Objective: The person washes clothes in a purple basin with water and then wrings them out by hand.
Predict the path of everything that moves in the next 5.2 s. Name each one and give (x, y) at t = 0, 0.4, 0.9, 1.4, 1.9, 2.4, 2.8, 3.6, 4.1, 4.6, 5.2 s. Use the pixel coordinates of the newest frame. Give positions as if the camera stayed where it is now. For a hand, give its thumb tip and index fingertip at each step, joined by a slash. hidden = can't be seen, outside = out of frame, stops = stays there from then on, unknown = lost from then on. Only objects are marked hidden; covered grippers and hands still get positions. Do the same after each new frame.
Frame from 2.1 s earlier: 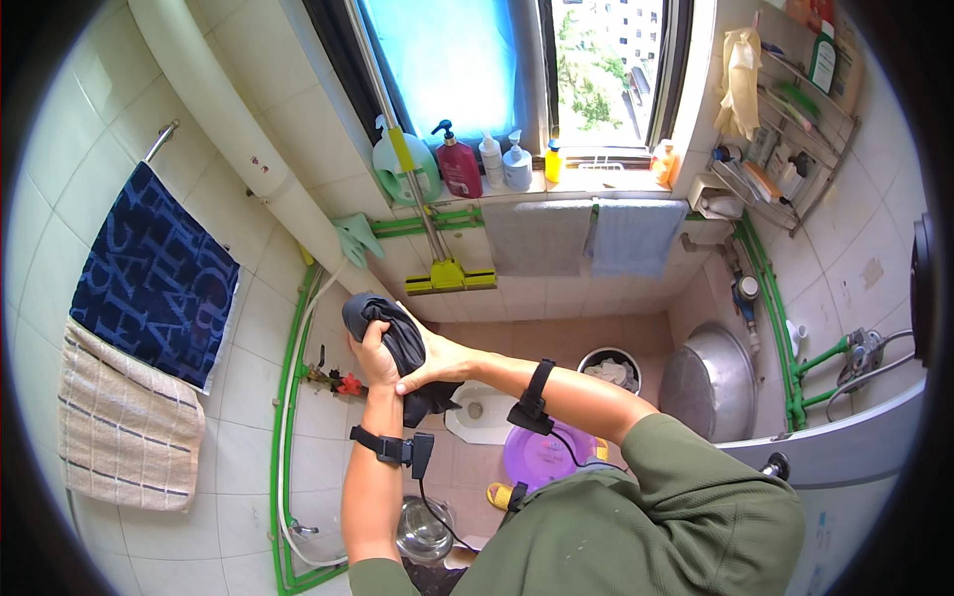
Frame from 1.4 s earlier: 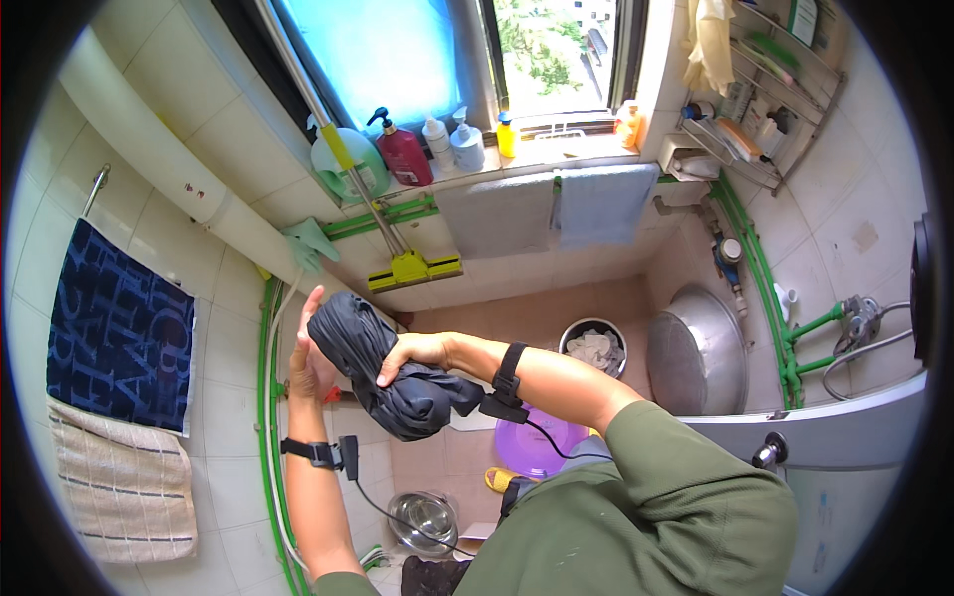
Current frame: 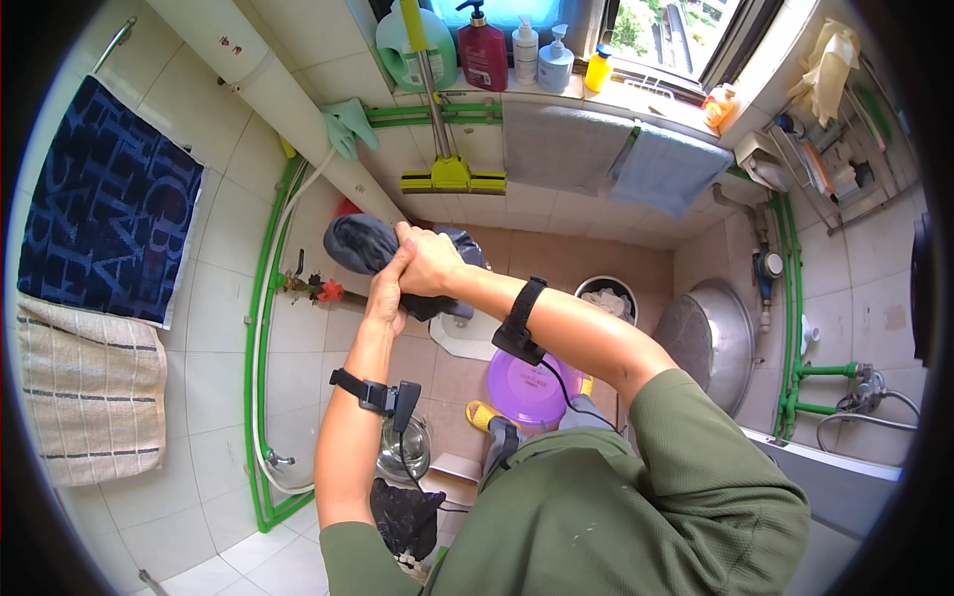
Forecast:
dark grey garment: (391, 256) (390, 264) (391, 244) (393, 227) (386, 236) (373, 254) (391, 246) (389, 238) (389, 251) (460, 332) (532, 391)
left hand: (407, 244)/(411, 240) (373, 244)/(393, 234) (392, 242)/(397, 227) (402, 230)/(392, 217) (421, 236)/(410, 231) (386, 245)/(382, 226) (425, 265)/(422, 247) (408, 256)/(397, 253) (414, 265)/(405, 269) (475, 336)/(465, 331) (536, 400)/(512, 393)
right hand: (395, 285)/(404, 232) (475, 182)/(462, 194) (426, 264)/(403, 286) (398, 291)/(405, 276) (425, 277)/(430, 254) (460, 233)/(426, 262) (415, 305)/(410, 301) (396, 309)/(409, 298) (409, 316)/(427, 310) (509, 318)/(520, 298) (597, 336)/(615, 322)

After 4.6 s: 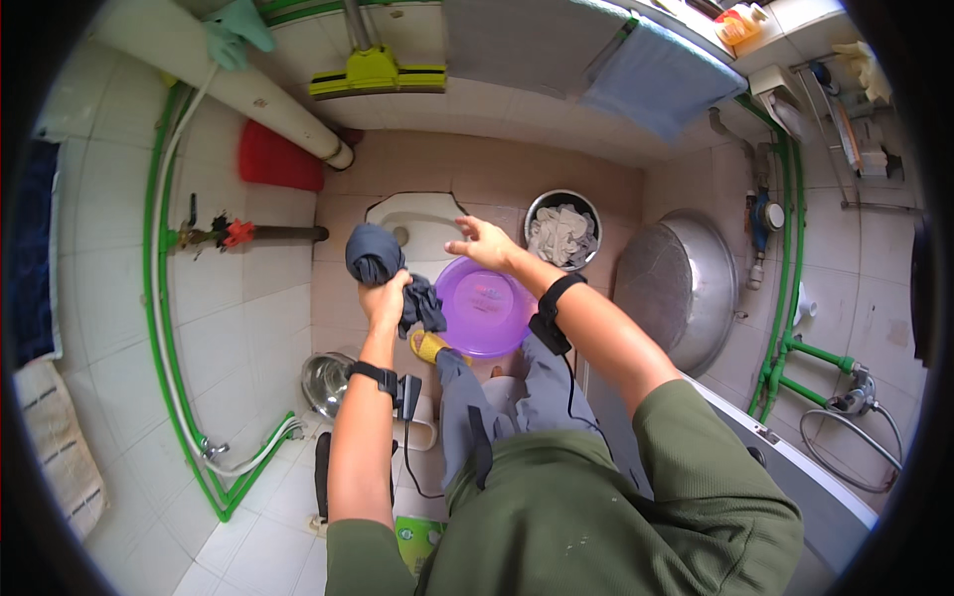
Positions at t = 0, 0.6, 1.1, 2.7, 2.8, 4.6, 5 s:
dark grey garment: (388, 271) (480, 324) (479, 305) stops
cream garment: (558, 234) (558, 234) (532, 204) (627, 201) (633, 203) (347, 283) (234, 295)
left hand: (406, 275)/(394, 268) (486, 330)/(460, 323) (482, 346)/(464, 327) (491, 344)/(485, 334) (492, 344)/(486, 334) (191, 270)/(186, 238) (45, 271)/(36, 248)
right hand: (449, 252)/(462, 222) (554, 259)/(576, 243) (571, 242)/(580, 240) (654, 205)/(644, 202) (659, 202)/(649, 199) outside (441, 111)/(464, 69)

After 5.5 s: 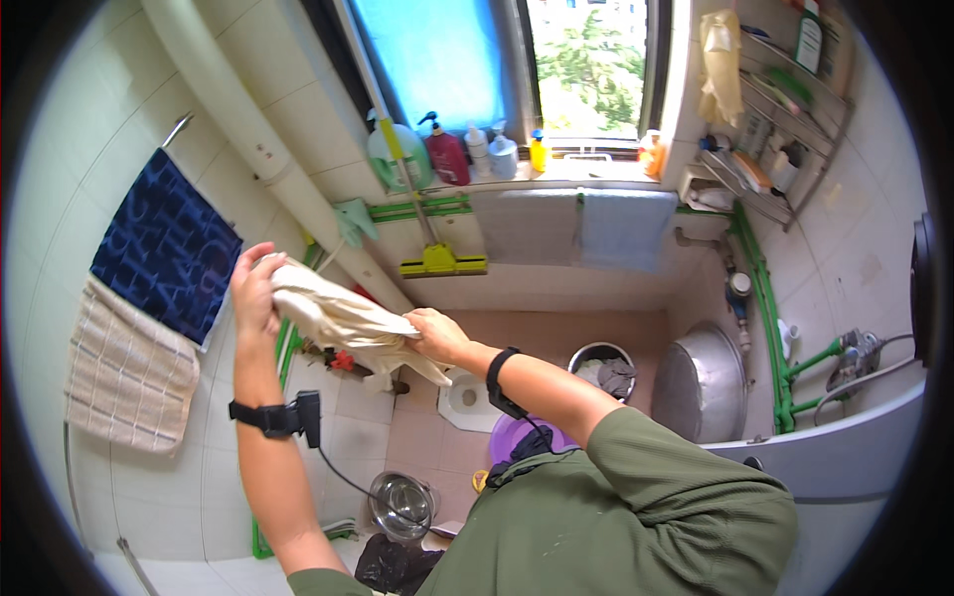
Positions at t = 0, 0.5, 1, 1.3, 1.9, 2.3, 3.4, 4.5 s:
cream garment: (355, 322) (389, 325) (371, 326) (400, 312) (403, 327) (365, 308) (402, 297) (417, 316)
left hand: (280, 255)/(270, 244) (304, 321)/(293, 311) (347, 331)/(359, 323) (392, 338)/(387, 328) (370, 276)/(366, 253) (396, 351)/(347, 308) (354, 296)/(362, 259) (361, 358)/(365, 356)
right hand: (408, 347)/(405, 322) (405, 262)/(408, 267) (338, 256)/(343, 259) (359, 229)/(367, 229) (375, 316)/(372, 298) (334, 264)/(335, 273) (527, 324)/(514, 298) (439, 307)/(433, 292)

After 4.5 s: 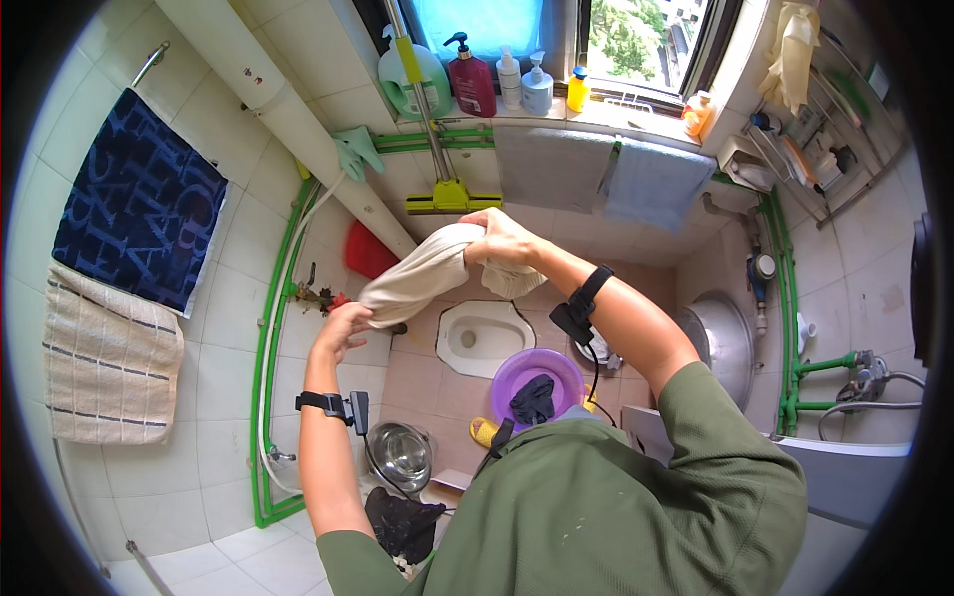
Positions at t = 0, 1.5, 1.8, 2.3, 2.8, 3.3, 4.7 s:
cream garment: (435, 265) (432, 292) (429, 307) (442, 300) (441, 297) (451, 282) (444, 275)
left hand: (368, 312)/(371, 308) (352, 258)/(395, 236) (389, 258)/(408, 241) (439, 257)/(432, 259) (433, 259)/(422, 260) (421, 272)/(389, 232) (405, 280)/(372, 252)
right hand: (466, 259)/(457, 240) (431, 307)/(410, 311) (436, 312)/(411, 319) (438, 318)/(453, 310) (437, 313)/(452, 292) (449, 300)/(446, 296) (432, 281)/(434, 278)

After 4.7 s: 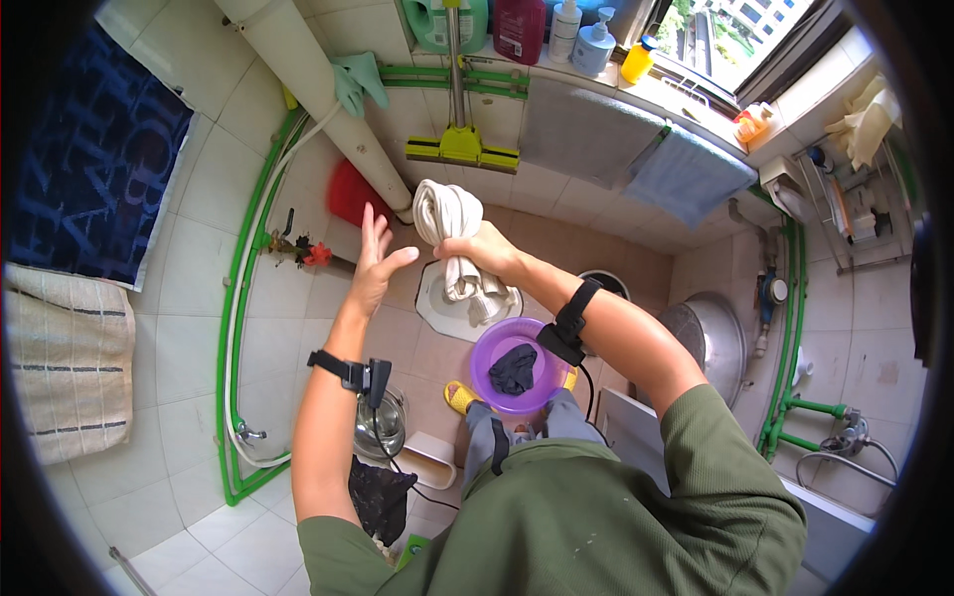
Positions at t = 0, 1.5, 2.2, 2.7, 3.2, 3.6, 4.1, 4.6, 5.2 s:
cream garment: (456, 246) (436, 198) (407, 217) (413, 198) (411, 213) (419, 236) (492, 347) (526, 370) (526, 370)
left hand: (409, 249)/(368, 206) (451, 262)/(467, 244) (408, 225)/(427, 200) (440, 234)/(439, 218) (434, 233)/(424, 237) (437, 256)/(432, 257) (504, 362)/(495, 361) (518, 398)/(501, 381) (513, 396)/(505, 385)
right hand: (442, 254)/(443, 247) (425, 221)/(439, 190) (503, 218)/(439, 248) (421, 290)/(436, 284) (421, 278)/(439, 274) (436, 296)/(456, 277) (570, 341)/(577, 325) (600, 322)/(633, 317) (620, 333)/(623, 320)

